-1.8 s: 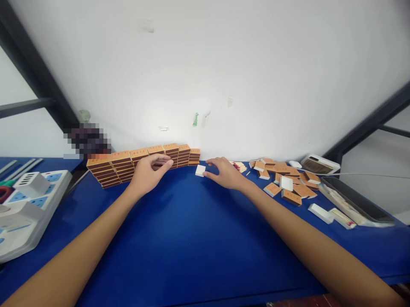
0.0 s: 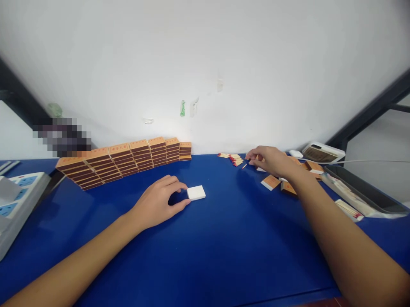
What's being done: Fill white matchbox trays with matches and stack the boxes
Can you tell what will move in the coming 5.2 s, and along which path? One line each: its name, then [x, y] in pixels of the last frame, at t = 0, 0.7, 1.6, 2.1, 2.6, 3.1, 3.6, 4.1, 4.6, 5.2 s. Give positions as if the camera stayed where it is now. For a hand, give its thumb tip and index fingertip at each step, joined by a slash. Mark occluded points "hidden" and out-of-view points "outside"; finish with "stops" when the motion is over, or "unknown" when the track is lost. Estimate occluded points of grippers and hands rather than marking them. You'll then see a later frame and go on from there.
white matchbox tray: [196, 193] [197, 193] [197, 193] [198, 196] [197, 197] [197, 197] [197, 196] [198, 197] [192, 213] [195, 197]
small bunch of red-tipped matches: hidden [237, 163] [210, 179] [209, 180] [209, 181] [209, 183] [210, 183] [209, 182] [209, 183] [199, 191]
left hand: [191, 201]/[189, 192] [192, 202]/[191, 190] [195, 202]/[194, 189] [194, 204]/[194, 194] [193, 204]/[193, 194] [193, 204]/[193, 194] [193, 203]/[192, 193] [190, 202]/[195, 193] [194, 214]/[196, 206] [195, 207]/[190, 197]
right hand: [247, 159]/[246, 161] [239, 164]/[237, 163] [212, 177]/[214, 181] [215, 180]/[214, 181] [215, 181]/[215, 184] [214, 183]/[216, 187] [214, 183]/[217, 188] [214, 183]/[217, 187] [214, 181]/[217, 185] [205, 189]/[207, 192]

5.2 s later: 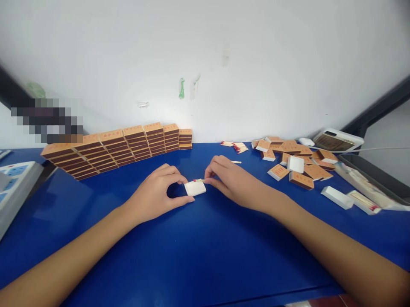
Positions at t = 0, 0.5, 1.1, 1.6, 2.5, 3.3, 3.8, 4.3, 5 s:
red-tipped match: hidden hidden [210, 172] [202, 179] hidden hidden hidden hidden hidden
red-tipped match: hidden hidden hidden hidden hidden [232, 162] [234, 161] [198, 190] hidden
right hand: [206, 178]/[208, 182] [202, 188]/[203, 192] [214, 170]/[213, 171] [208, 176]/[208, 179] [217, 168]/[219, 171] [236, 161]/[238, 164] [235, 162]/[242, 166] [200, 189]/[201, 192] [200, 192]/[202, 196]

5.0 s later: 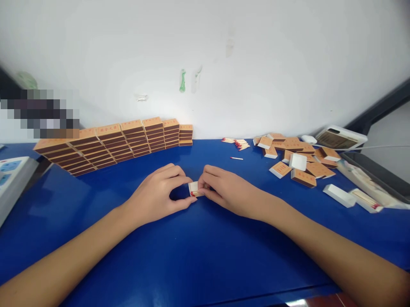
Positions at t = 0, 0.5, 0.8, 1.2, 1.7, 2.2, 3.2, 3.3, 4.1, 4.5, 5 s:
white matchbox tray: [195, 189] [199, 188] [198, 188] [198, 188] [198, 188] [199, 188] [196, 189] [197, 188] [198, 188] [197, 188] [192, 181]
red-tipped match: [237, 159] [237, 159] [237, 159] [237, 159] [237, 159] [236, 158] [197, 189] hidden hidden hidden hidden
red-tipped match: hidden hidden hidden hidden hidden hidden hidden hidden [226, 141] [226, 141] [193, 173]
left hand: [195, 196]/[194, 186] [194, 196]/[193, 184] [193, 196]/[193, 185] [194, 197]/[194, 186] [194, 197]/[194, 186] [193, 196]/[193, 185] [195, 196]/[193, 186] [194, 196]/[193, 186] [194, 197]/[193, 185] [193, 197]/[193, 185] [188, 188]/[186, 180]
right hand: [201, 190]/[203, 194] [236, 153]/[238, 154] [246, 150]/[247, 153] [243, 148]/[246, 151] [240, 148]/[244, 151] [236, 153]/[239, 158] [200, 187]/[201, 192] [205, 179]/[205, 181] [228, 142]/[227, 143] [228, 142]/[230, 146] [199, 169]/[201, 173]

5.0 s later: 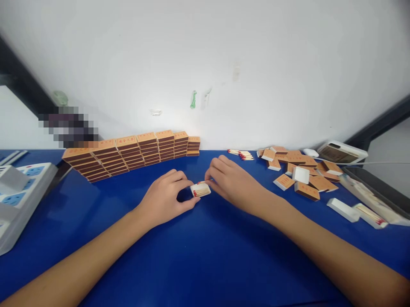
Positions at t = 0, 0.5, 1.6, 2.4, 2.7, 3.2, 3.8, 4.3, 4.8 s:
red-tipped match: hidden hidden hidden hidden hidden [228, 157] [228, 158] [215, 169] hidden
right hand: [207, 179]/[210, 183] [217, 165]/[216, 166] [224, 159]/[223, 162] [224, 159]/[222, 160] [238, 153]/[237, 154] [233, 158]/[233, 161] [231, 159]/[232, 161] [221, 167]/[220, 170] [210, 177]/[210, 179]

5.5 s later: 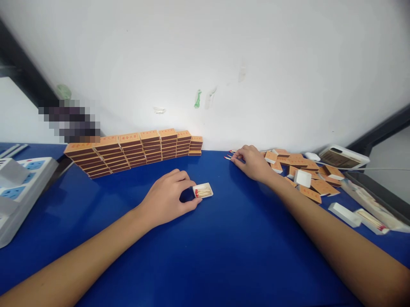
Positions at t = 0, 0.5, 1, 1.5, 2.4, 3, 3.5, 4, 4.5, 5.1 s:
red-tipped match: [229, 159] [202, 189] hidden hidden hidden hidden hidden hidden hidden hidden
red-tipped match: hidden [232, 157] [232, 157] [230, 157] [202, 187] hidden hidden hidden hidden hidden
few red-tipped matches: hidden hidden hidden hidden hidden [233, 152] [228, 163] [227, 166] [201, 190] hidden
right hand: [232, 158]/[233, 161] [208, 187]/[208, 192] [234, 156]/[235, 157] [234, 157]/[234, 159] [205, 184]/[204, 185] [237, 153]/[235, 154] [230, 163]/[231, 162] [229, 166]/[230, 168] [204, 188]/[205, 191] [232, 163]/[232, 165]

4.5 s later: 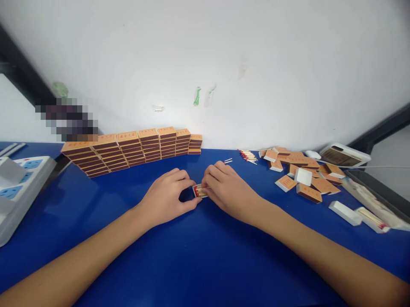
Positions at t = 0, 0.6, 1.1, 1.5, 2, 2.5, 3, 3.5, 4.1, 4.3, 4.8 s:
red-tipped match: [228, 161] [227, 163] [209, 181] [201, 186] [204, 187] [203, 187] hidden hidden hidden hidden hidden
red-tipped match: hidden hidden hidden hidden hidden hidden hidden [249, 162] [239, 170] [216, 187] [206, 194]
right hand: [204, 187]/[205, 190] [232, 161]/[232, 164] [215, 176]/[217, 179] [206, 185]/[206, 186] [212, 186]/[214, 190] [209, 185]/[208, 189] [250, 161]/[255, 162] [252, 162]/[255, 166] [243, 172]/[246, 174] [225, 187]/[225, 189] [212, 192]/[215, 197]

